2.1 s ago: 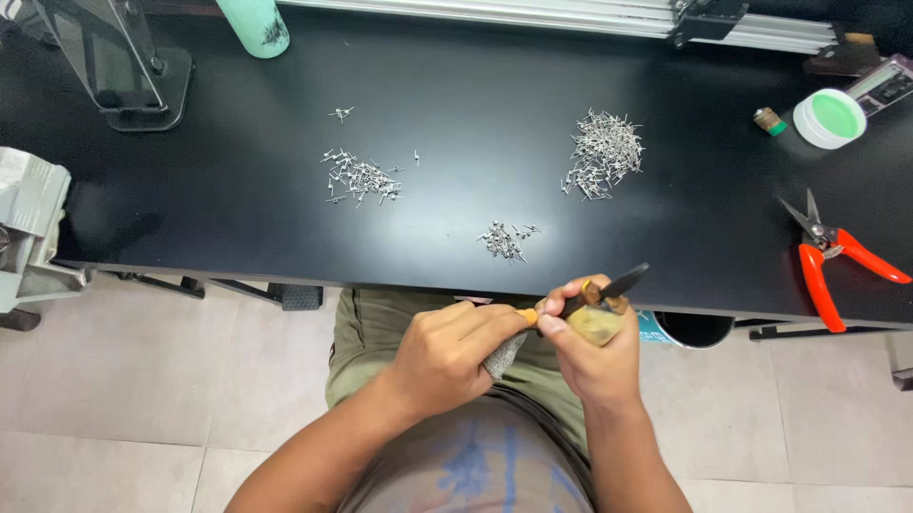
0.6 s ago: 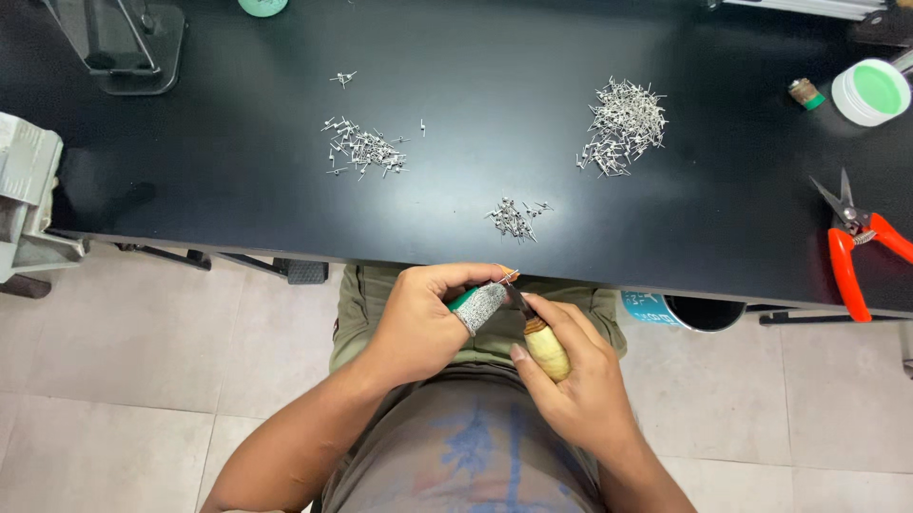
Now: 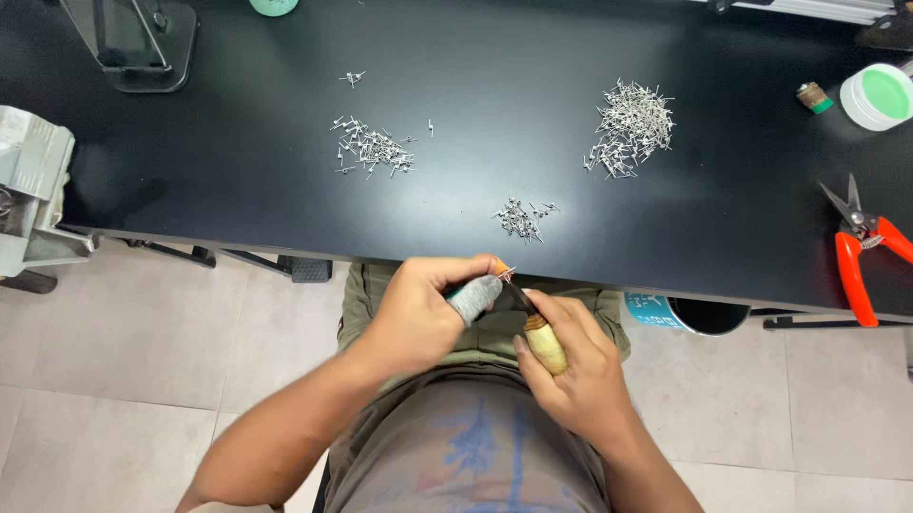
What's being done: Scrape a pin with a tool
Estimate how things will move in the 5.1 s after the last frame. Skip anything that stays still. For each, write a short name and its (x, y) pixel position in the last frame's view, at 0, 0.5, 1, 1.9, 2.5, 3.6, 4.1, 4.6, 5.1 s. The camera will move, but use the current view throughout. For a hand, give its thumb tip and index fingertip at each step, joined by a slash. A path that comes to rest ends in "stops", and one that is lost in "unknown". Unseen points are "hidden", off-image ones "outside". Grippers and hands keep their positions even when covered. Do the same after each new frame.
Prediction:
pliers with yellow padded handle: (541, 335) (541, 335) (542, 341) (542, 341) (549, 340) (535, 345) (578, 360) (546, 398) (533, 404)
green-handled pin holder: (454, 292) (459, 296) (464, 299) (454, 297) hidden (458, 312) hidden hidden hidden
left hand: (504, 286)/(513, 295) (478, 295)/(508, 271) (488, 295)/(509, 275) (487, 294)/(504, 280) (455, 313)/(495, 292) (488, 295)/(492, 283) (476, 399)/(483, 385) (459, 417)/(459, 413) (460, 410)/(459, 410)
right hand: (521, 337)/(527, 293) (524, 344)/(529, 295) (522, 348)/(529, 300) (521, 358)/(518, 305) (526, 353)/(524, 301) (532, 349)/(527, 301) (571, 377)/(560, 353) (537, 396)/(520, 389) (548, 403)/(532, 377)

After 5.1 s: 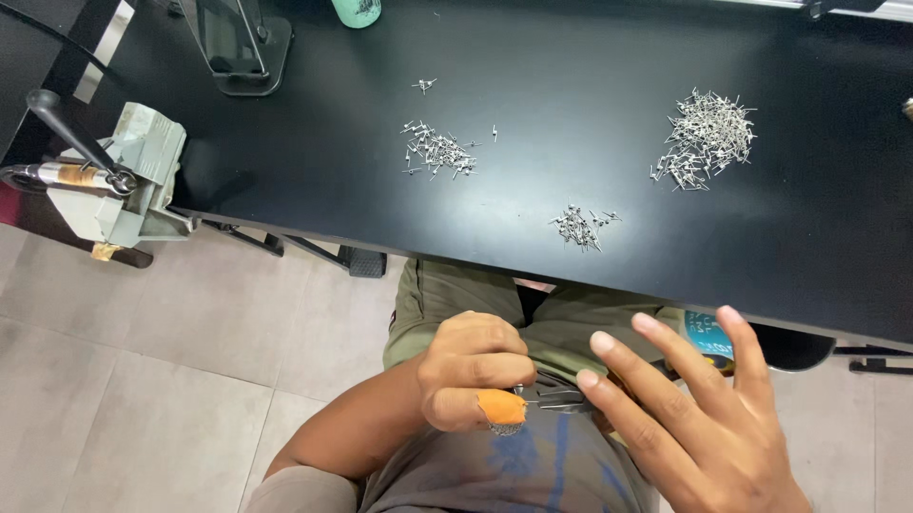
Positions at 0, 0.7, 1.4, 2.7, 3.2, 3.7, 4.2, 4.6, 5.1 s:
pliers with yellow padded handle: (588, 402) (590, 401) (726, 235) (782, 222) (782, 222) (782, 222) (782, 222) (806, 208) (634, 200)
red-handled snips: outside outside outside (659, 297) (653, 298) outside outside stops
green-handled pin holder: hidden hidden hidden (601, 300) (598, 299) (503, 220) (430, 160) (485, 243) (503, 269)
left hand: (512, 400)/(510, 401) (508, 403)/(513, 399) (489, 411)/(517, 383) (624, 241)/(628, 248) (614, 233)/(623, 253) (504, 173)/(509, 169) (453, 153)/(452, 122) (510, 248)/(513, 208) (530, 272)/(537, 236)
right hand: (602, 406)/(587, 378) (606, 406)/(591, 378) (702, 253)/(723, 196) (632, 326)/(661, 254) (627, 322)/(653, 257) outside (822, 220)/(843, 181) (782, 227)/(806, 176) (618, 220)/(621, 197)

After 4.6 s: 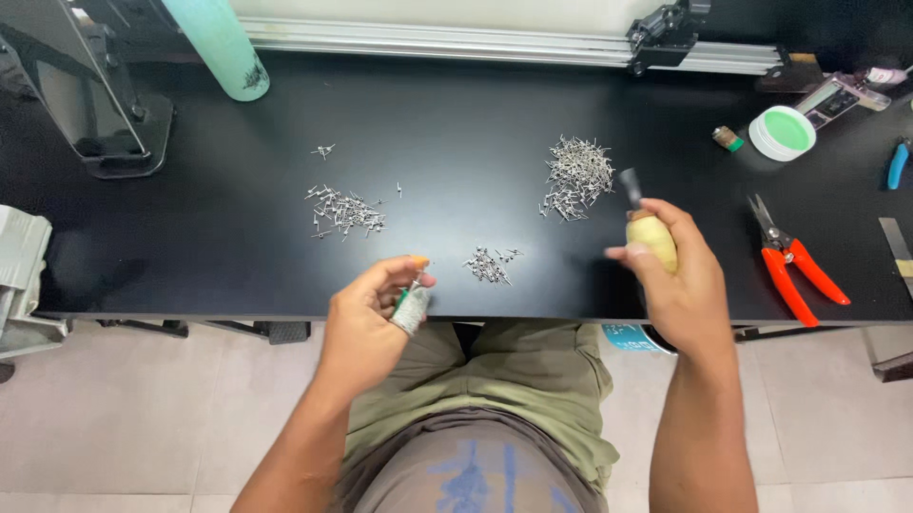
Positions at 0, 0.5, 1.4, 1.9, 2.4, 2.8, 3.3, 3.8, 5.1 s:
pliers with yellow padded handle: (646, 232) (524, 240) (588, 329) (536, 352) (522, 372) (523, 372) (523, 372) (525, 372) (532, 373)
green-handled pin holder: (401, 298) (422, 319) (439, 324) (450, 328) (447, 334) hidden hidden hidden hidden
left hand: (425, 298)/(422, 261) (447, 318)/(448, 284) (480, 352)/(514, 341) (478, 322)/(493, 296) (483, 330)/(495, 308) (454, 338)/(487, 308) (443, 331)/(485, 307) (485, 323)/(500, 314) (443, 352)/(484, 326)
right hand: (635, 248)/(644, 206) (516, 257)/(514, 237) (538, 338)/(559, 313) (514, 364)/(523, 306) (502, 384)/(501, 330) (505, 384)/(505, 333) (505, 382)/(508, 331) (509, 378)/(510, 329) (512, 387)/(509, 336)

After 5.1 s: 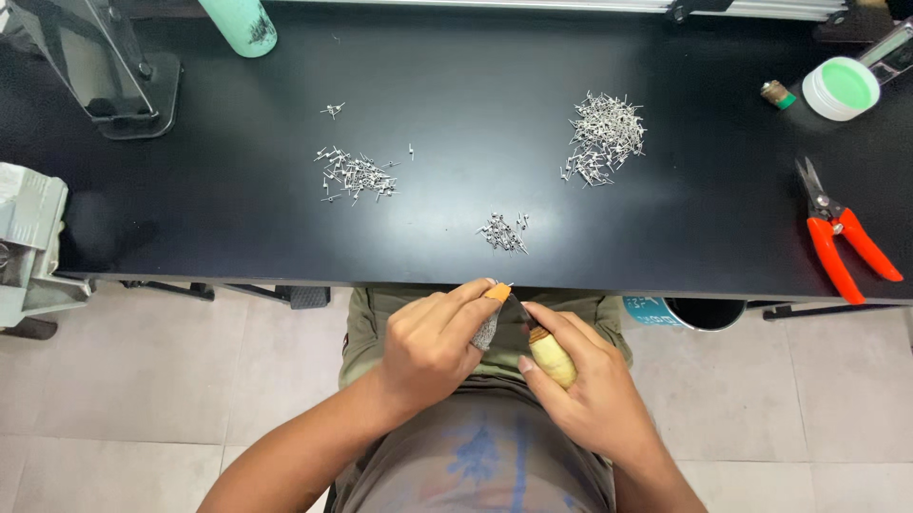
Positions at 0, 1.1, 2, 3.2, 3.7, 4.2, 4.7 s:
pliers with yellow padded handle: (546, 348) (568, 337) (554, 399) (534, 201) (619, 266) (594, 315) (537, 351)
green-handled pin holder: hidden hidden hidden (325, 200) (368, 235) (411, 272) (456, 309)
small metal pin: hidden hidden hidden hidden hidden (529, 319) (499, 287)
left hand: (454, 324)/(496, 297) (476, 347)/(472, 330) (476, 413)/(469, 418) (340, 199)/(332, 158) (515, 310)/(538, 300) (527, 331)/(545, 316) (495, 302)/(508, 282)
right hand: (526, 361)/(524, 309) (570, 344)/(548, 313) (551, 406)/(528, 385) (530, 225)/(529, 199) (568, 272)/(596, 239) (538, 320)/(568, 298) (515, 360)/(520, 311)

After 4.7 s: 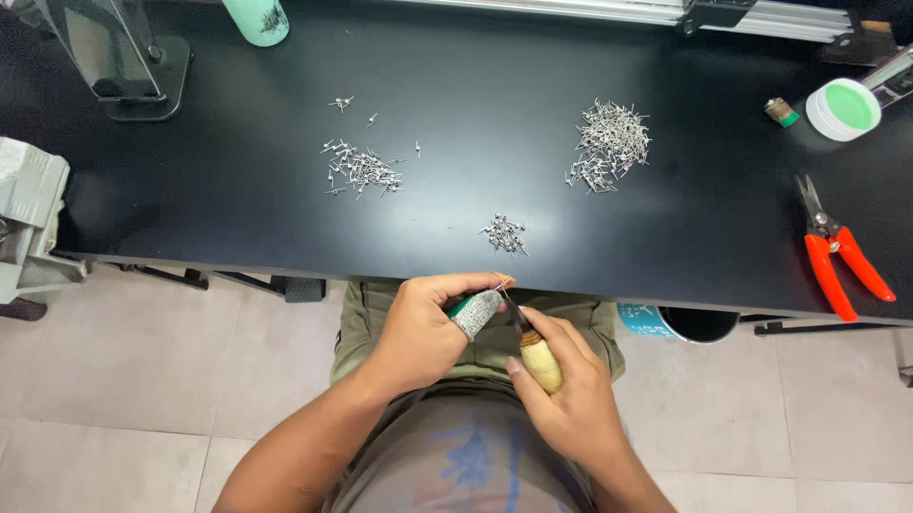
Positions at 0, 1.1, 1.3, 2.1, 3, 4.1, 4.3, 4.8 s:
left hand: (498, 302)/(511, 282) (499, 308)/(512, 292) (488, 308)/(507, 289) (487, 297)/(503, 284) (488, 304)/(508, 292) (447, 326)/(491, 300) (476, 316)/(494, 290) (487, 309)/(488, 300)

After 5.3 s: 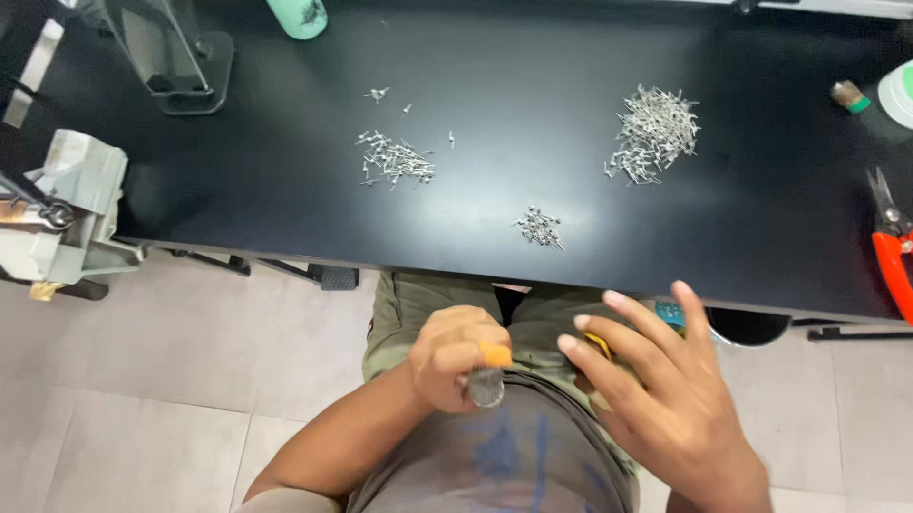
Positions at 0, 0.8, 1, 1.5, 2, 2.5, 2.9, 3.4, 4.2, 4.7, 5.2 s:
pliers with yellow padded handle: (593, 352) (565, 402) (564, 396) (565, 398) (698, 218) (722, 213) (722, 213) (722, 213) (722, 213) (730, 196) (557, 229)
red-handled snips: (896, 239) (896, 239) (896, 239) (896, 239) (896, 239) outside (632, 317) (605, 326) (886, 222) stops
green-handled pin holder: hidden hidden hidden hidden (552, 353) (550, 281) (563, 296) (566, 306) (468, 251) (426, 227) (444, 243)
left hand: (495, 383)/(504, 358) (496, 404)/(481, 401) (488, 404)/(473, 403) (500, 391)/(483, 398) (576, 316)/(594, 300) (576, 242)/(588, 235) (582, 233)/(571, 251) (588, 250)/(574, 263) (384, 143)/(378, 159) (455, 214)/(450, 194) (473, 234)/(470, 206)
right hand: (591, 371)/(571, 346) (568, 410)/(549, 385) (576, 404)/(557, 376) (586, 409)/(558, 377) (655, 233)/(684, 180) outside (610, 345)/(632, 271) (578, 352)/(613, 282) (782, 194)/(795, 161) (697, 206)/(728, 154) (561, 250)/(545, 223)

